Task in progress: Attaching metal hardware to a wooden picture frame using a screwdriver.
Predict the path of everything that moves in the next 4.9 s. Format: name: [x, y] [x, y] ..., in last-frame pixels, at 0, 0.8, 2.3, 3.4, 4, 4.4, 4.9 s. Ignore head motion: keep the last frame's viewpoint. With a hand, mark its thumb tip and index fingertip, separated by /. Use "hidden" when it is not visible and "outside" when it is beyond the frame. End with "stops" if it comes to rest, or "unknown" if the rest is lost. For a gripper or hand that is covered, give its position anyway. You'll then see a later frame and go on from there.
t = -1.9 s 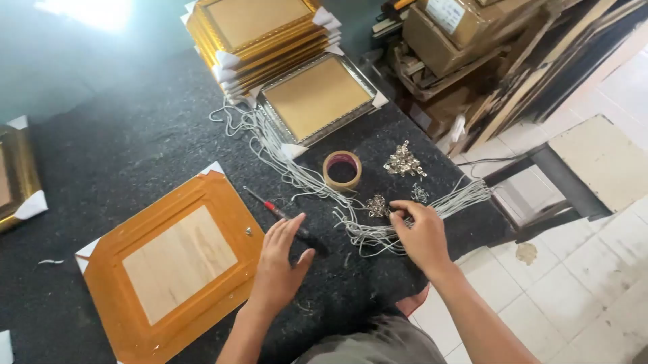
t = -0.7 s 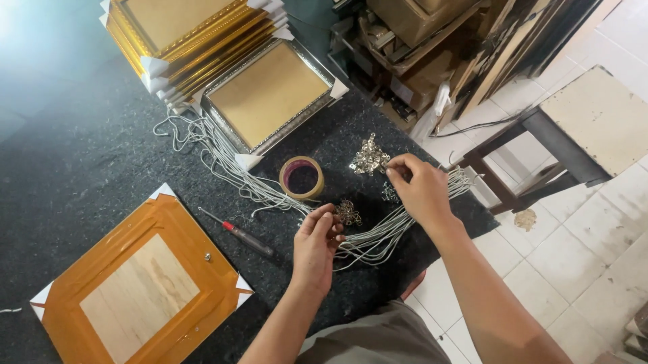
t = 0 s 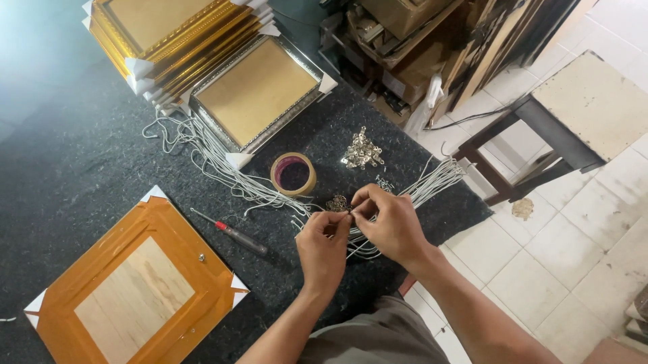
small metal hanger clip: hidden [376, 160] [319, 261] outside [126, 340] [129, 339] [152, 339]
left hand: [347, 217]/[345, 217] [324, 214]/[323, 209] [303, 275]/[303, 269] [124, 359]/outside [114, 349]/[113, 343] [117, 349]/[125, 336] [132, 346]/[136, 348]
right hand: [354, 219]/[349, 206] [379, 168]/[379, 166] [326, 270]/[319, 258] [121, 363]/[110, 359] [132, 335]/[141, 326] [132, 335]/[148, 329] [160, 328]/[172, 323]

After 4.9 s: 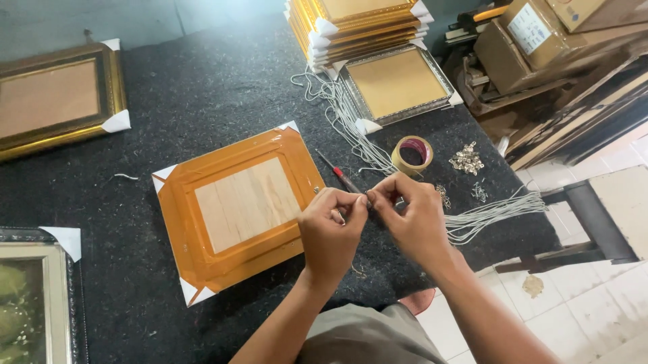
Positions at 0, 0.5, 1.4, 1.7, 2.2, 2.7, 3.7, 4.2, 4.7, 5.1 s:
small metal hanger clip: [367, 200] [355, 196] [363, 192] [364, 192] [362, 187] [351, 188] [367, 190] [362, 191] [374, 195] [371, 196]
right hand: [370, 197]/[374, 199] [365, 192]/[365, 198] [454, 199]/[457, 196] [454, 201]/[452, 203] [413, 176]/[416, 167] [370, 192]/[368, 170] [371, 187]/[374, 176] [458, 161]/[461, 156] [455, 207]/[455, 203] [454, 206]/[453, 201]

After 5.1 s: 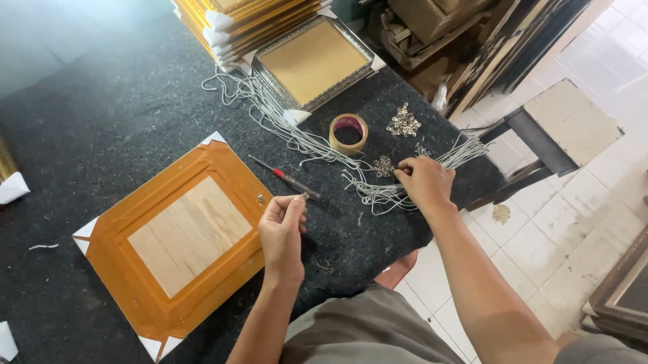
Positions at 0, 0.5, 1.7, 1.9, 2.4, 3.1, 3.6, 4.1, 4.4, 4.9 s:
small metal hanger clip: [305, 196] [301, 196] [272, 192] [273, 191] [287, 192] [295, 194] stops
small metal D-ring: [395, 169] [396, 164] [282, 186] [282, 186] [291, 191] [298, 192] stops
left hand: [301, 199]/[306, 201] [296, 199]/[302, 202] [269, 193]/[278, 194] [273, 193]/[279, 194] [280, 196]/[289, 194] [288, 195]/[295, 198] [289, 195]/[294, 192] [304, 201]/[293, 195] [291, 194]/[295, 191] [288, 194]/[292, 189]
right hand: [400, 174]/[399, 169] [399, 165]/[398, 165] [282, 181]/[285, 186] [282, 183]/[286, 188] [291, 185]/[295, 196] [297, 193]/[288, 187] [298, 190]/[296, 195] [302, 191]/[298, 192] [305, 190]/[301, 193] [305, 192]/[305, 189]

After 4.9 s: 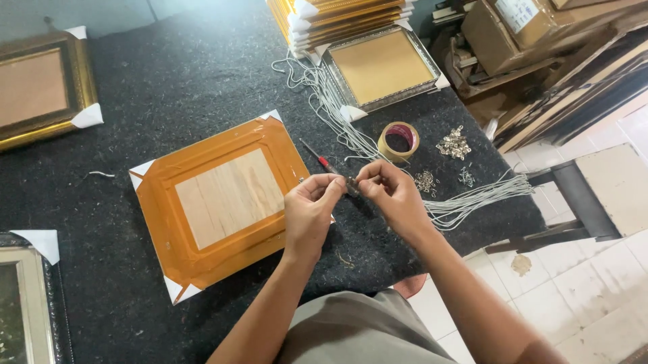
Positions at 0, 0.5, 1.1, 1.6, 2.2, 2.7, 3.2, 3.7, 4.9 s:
left hand: [344, 179]/[347, 176] [345, 184]/[346, 181] [344, 185]/[350, 186] [345, 186]/[350, 189] [363, 193]/[348, 192] [350, 192]/[347, 188] [347, 191]/[351, 188] [349, 186]/[349, 178] [352, 190]/[349, 183]
right hand: [359, 181]/[357, 179] [352, 188]/[354, 180] [355, 187]/[345, 179] [353, 188]/[346, 194] [357, 186]/[352, 192] [356, 184]/[354, 188] [350, 187]/[355, 191] [352, 182]/[351, 187] [354, 190]/[352, 183]

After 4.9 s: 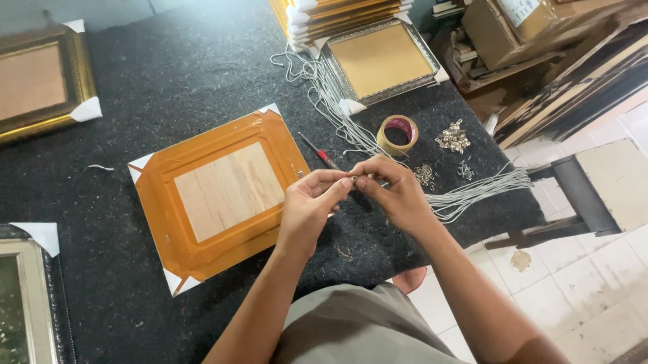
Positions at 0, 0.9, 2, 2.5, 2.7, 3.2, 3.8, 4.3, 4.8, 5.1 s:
small metal hanger clip: [353, 179] [404, 190] [429, 170] [333, 182] [301, 190] [273, 183] [281, 179] [271, 184] stops
small metal D-ring: [354, 179] hidden [429, 168] [333, 181] [301, 190] [273, 182] [281, 178] [271, 183] stops
small silver screw: hidden hidden [457, 161] [344, 181] [305, 190] [281, 180] [293, 176] [284, 179] stops
left hand: [350, 181]/[346, 174] [404, 197]/[405, 192] [428, 172]/[427, 166] [332, 187]/[331, 183] [299, 194]/[298, 190] [264, 189]/[264, 182] [265, 188]/[267, 180] [256, 196]/[258, 188] [254, 194]/[259, 186] [259, 197]/[262, 192]
right hand: [352, 181]/[350, 174] [406, 188]/[405, 189] [458, 165]/[458, 160] [346, 190]/[346, 179] [311, 199]/[309, 185] [285, 188]/[288, 177] [295, 179]/[296, 172] [288, 173]/[285, 187] [284, 183]/[290, 173] [285, 184]/[290, 175]

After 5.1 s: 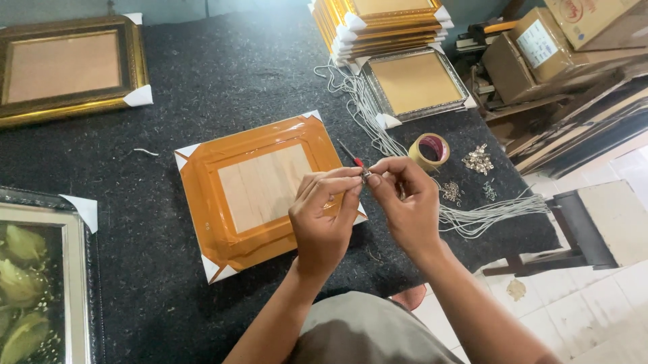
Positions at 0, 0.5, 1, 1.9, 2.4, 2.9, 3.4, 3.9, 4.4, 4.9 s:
left hand: [360, 183]/[364, 179] [361, 187]/[361, 181] [363, 184]/[366, 185] [359, 183]/[359, 180] [358, 181]/[355, 176] [360, 178]/[347, 180] [362, 181]/[352, 185] [365, 184]/[359, 189] [361, 177]/[352, 179] [365, 181]/[352, 187]
right hand: [367, 177]/[370, 170] [364, 183]/[370, 176] [366, 182]/[371, 177] [365, 175]/[368, 168] [366, 174]/[367, 175] [367, 172]/[370, 174] [389, 159]/[366, 188] [377, 171]/[371, 186] [366, 180]/[370, 169] [367, 183]/[374, 177]

